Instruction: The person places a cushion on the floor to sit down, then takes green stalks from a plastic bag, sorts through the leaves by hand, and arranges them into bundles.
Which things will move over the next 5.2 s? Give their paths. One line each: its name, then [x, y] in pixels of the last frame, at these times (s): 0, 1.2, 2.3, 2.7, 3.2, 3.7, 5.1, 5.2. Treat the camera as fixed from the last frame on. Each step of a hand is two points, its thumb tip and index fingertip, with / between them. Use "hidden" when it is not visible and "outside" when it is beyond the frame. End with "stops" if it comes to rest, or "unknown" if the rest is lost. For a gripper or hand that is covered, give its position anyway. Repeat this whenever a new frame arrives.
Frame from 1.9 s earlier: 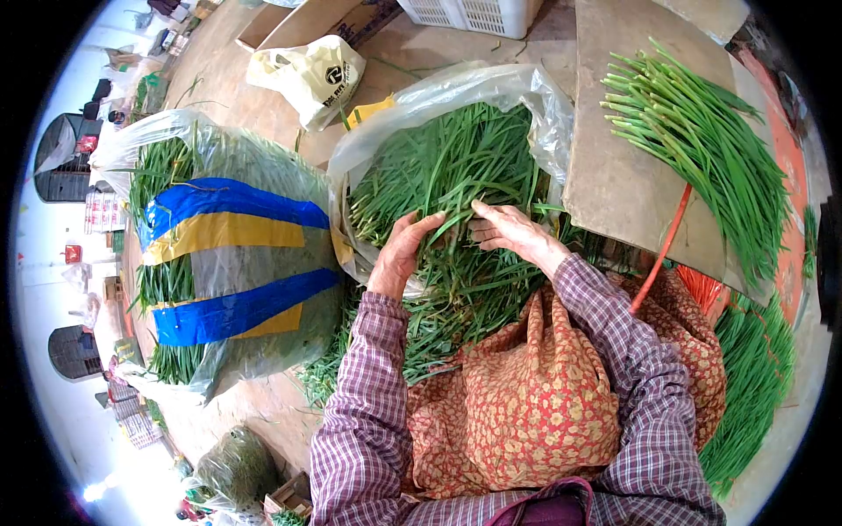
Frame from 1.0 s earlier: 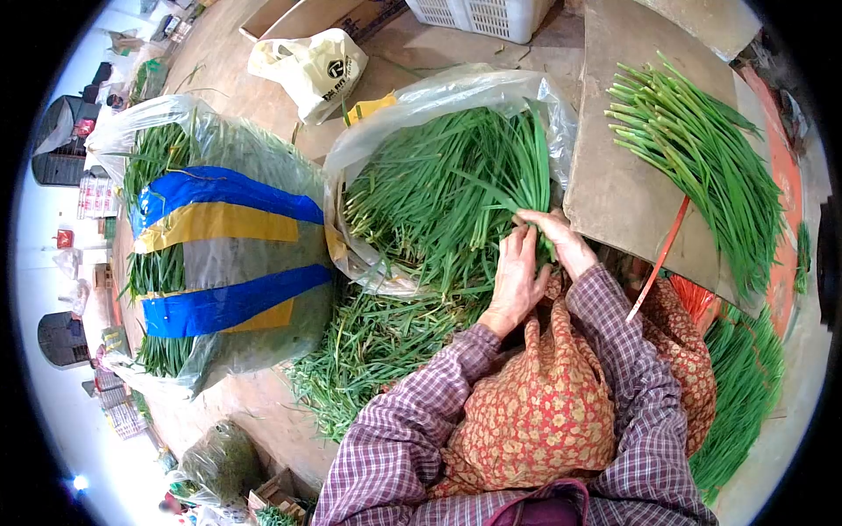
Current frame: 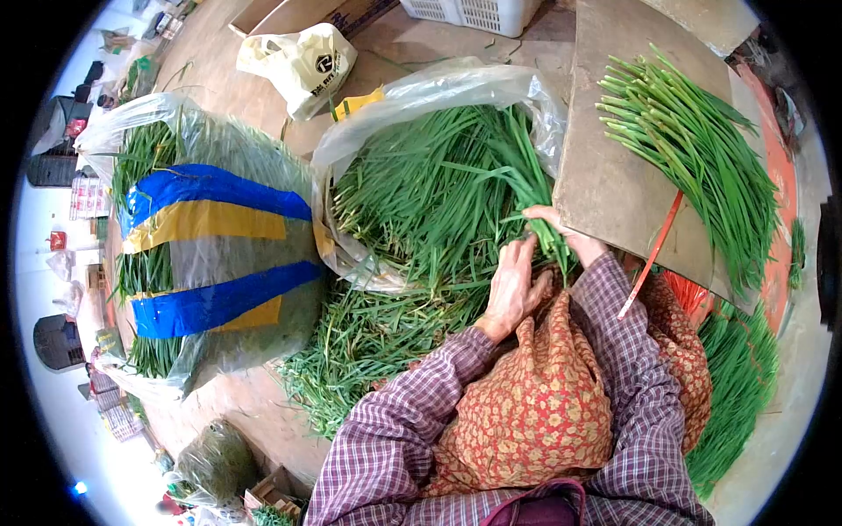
bunch of green stalks: [529, 195] [521, 198] [509, 235] [504, 242] [468, 328] [367, 372] [288, 441] [292, 443]
left hand: [544, 273]/[533, 237] [528, 241]/[517, 229] [455, 201]/[464, 189] [525, 191]/[527, 181] [498, 181]/[501, 165] [403, 423]/[423, 342] [312, 459]/[315, 439] [323, 465]/[322, 444]
right hand: [527, 204]/[537, 190] [508, 221]/[522, 196] [506, 285]/[519, 252] [497, 294]/[518, 253] [503, 366]/[487, 316] [429, 425]/[407, 313] [436, 495]/[437, 446] [428, 489]/[434, 450]

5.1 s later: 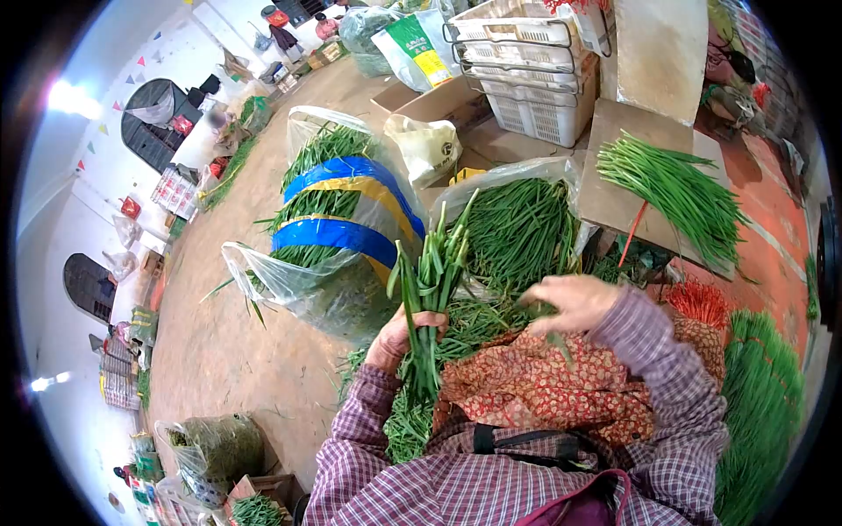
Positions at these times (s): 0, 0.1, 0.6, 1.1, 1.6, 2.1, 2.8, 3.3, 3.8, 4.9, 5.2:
bunch of green stalks: [428, 302] [437, 294] [481, 282] [474, 288] [477, 291] [473, 291] [468, 293] [476, 298] stops
left hand: [442, 318]/[445, 310] [454, 313]/[455, 303] [498, 301]/[483, 272] [481, 305]/[482, 297] [488, 307]/[479, 287] [495, 311]/[483, 286] [482, 312]/[476, 287] [475, 306]/[479, 286] [473, 312]/[474, 287] [488, 314]/[489, 294] [484, 314]/[484, 292]
right hand: [534, 329]/[533, 304] [531, 317]/[535, 289] [474, 262]/[493, 241] [510, 251]/[509, 241] [504, 250]/[507, 250] [492, 242]/[506, 228] [544, 203]/[553, 198] [505, 244]/[514, 250] [639, 165]/[625, 166] [508, 224]/[514, 225] [668, 123]/[654, 123]

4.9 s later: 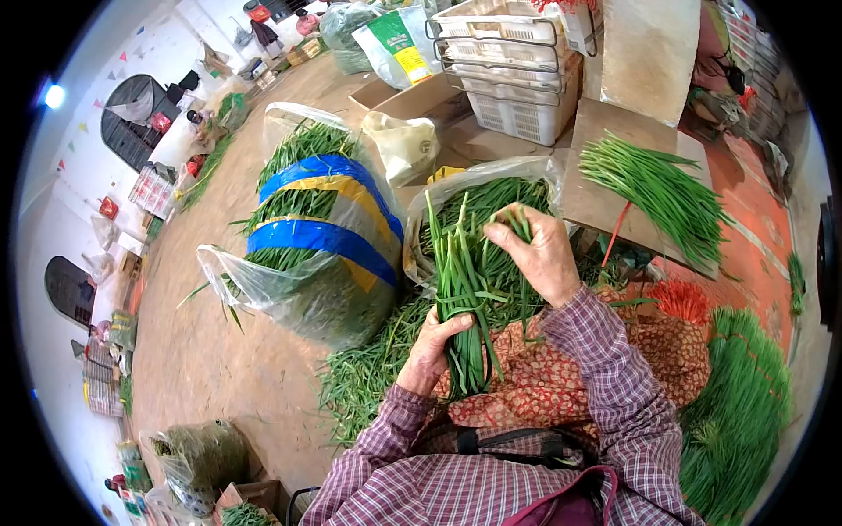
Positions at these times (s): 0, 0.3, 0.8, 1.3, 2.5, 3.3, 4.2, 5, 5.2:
bunch of green stalks: [460, 300] [457, 299] [436, 313] [455, 319] [473, 317] [442, 304] [444, 299] [440, 304] [458, 302]
left hand: [469, 318]/[469, 297] [465, 317]/[464, 295] [430, 342]/[449, 312] [447, 352]/[456, 312] [469, 341]/[470, 315] [445, 321]/[451, 302] [447, 308]/[450, 300] [444, 312]/[449, 300] [463, 312]/[470, 299]
right hand: [490, 228]/[496, 228] [657, 127]/[641, 127] [537, 212]/[530, 213] [603, 131]/[588, 142] [513, 264]/[517, 254] [530, 230]/[528, 222] [523, 226]/[533, 225] [522, 230]/[529, 212] [473, 254]/[474, 231]

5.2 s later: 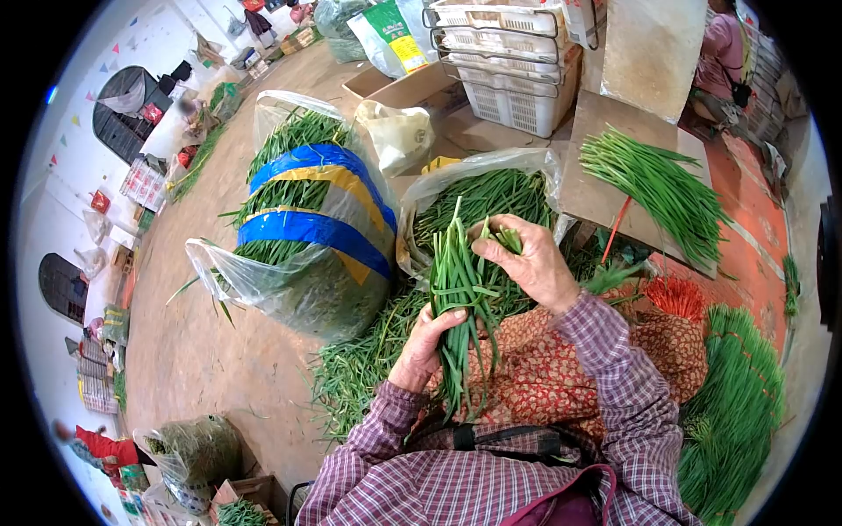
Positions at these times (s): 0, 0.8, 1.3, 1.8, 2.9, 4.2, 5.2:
bunch of green stalks: [457, 300] [453, 308] [457, 308] [476, 310] [490, 313] [520, 270] [498, 292]
left hand: [462, 309]/[468, 296] [452, 312]/[463, 296] [459, 310]/[466, 293] [473, 321]/[474, 291] [463, 264]/[461, 254] [421, 256]/[427, 254] [482, 282]/[490, 278]
right hand: [475, 250]/[475, 226] [472, 257]/[472, 247] [567, 184]/[558, 190] [482, 246]/[490, 243] [482, 247]/[483, 248] [502, 220]/[515, 215] [470, 250]/[470, 239]

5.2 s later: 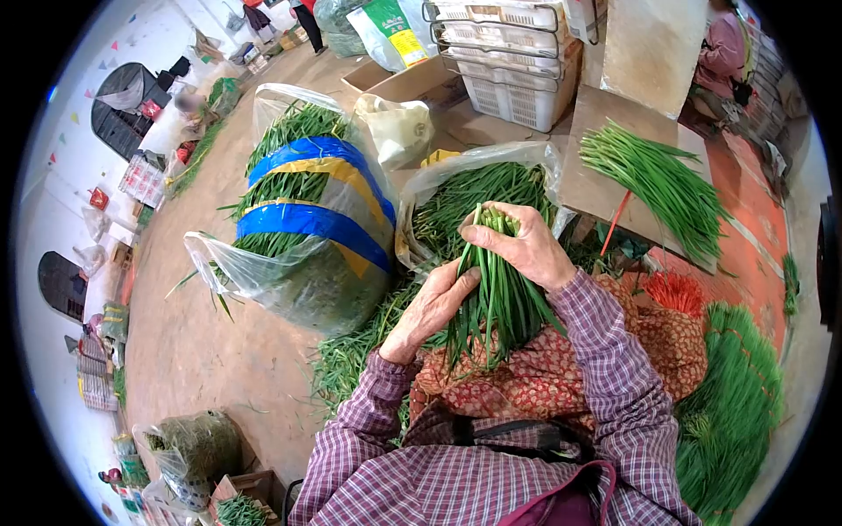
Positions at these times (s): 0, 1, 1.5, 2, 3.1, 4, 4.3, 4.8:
bunch of green stalks: [497, 283] [517, 265] [528, 284] [485, 253] [484, 259] [451, 226] [460, 251] [451, 252]
left hand: [481, 272]/[490, 268] [521, 211]/[508, 148] [550, 239]/[552, 217] [478, 173]/[479, 169] [470, 173]/[473, 173] [415, 150]/[422, 160] [453, 175]/[461, 181] [480, 206]/[470, 200]
right hand: [469, 239]/[470, 229] [498, 189]/[488, 180] [506, 192]/[498, 160] [510, 263]/[507, 253] [493, 249]/[496, 243] [475, 268]/[491, 255] [532, 206]/[521, 212] [642, 182]/[623, 183]

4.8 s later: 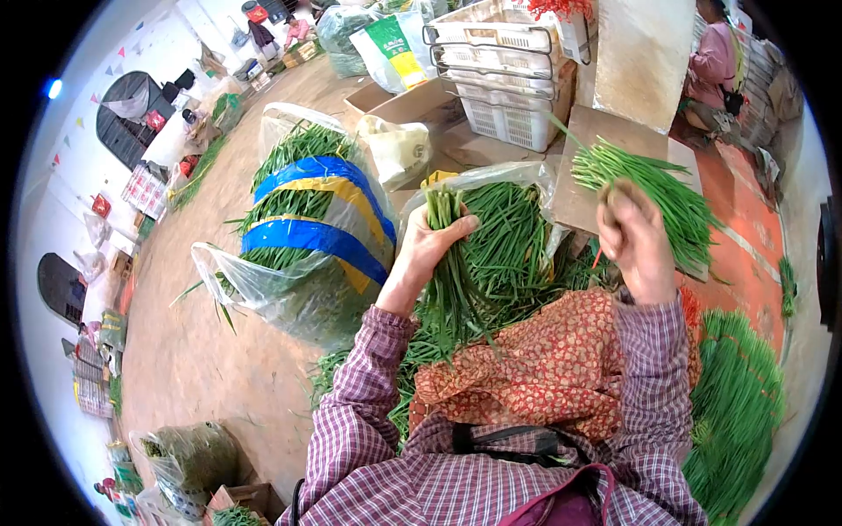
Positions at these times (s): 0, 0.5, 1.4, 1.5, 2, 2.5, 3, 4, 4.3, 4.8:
bunch of green stalks: [449, 266] [553, 338] [549, 342] stops
left hand: [475, 222]/[466, 217] [611, 401]/[620, 392] [601, 417]/[618, 400] stops
right hand: [621, 195]/[604, 196] [627, 291]/[622, 283] [568, 332]/[576, 319] [570, 326]/[577, 319] [553, 328]/[557, 307] [563, 288]/[570, 280] [570, 336]/[571, 326] [569, 345]/[577, 335] stops

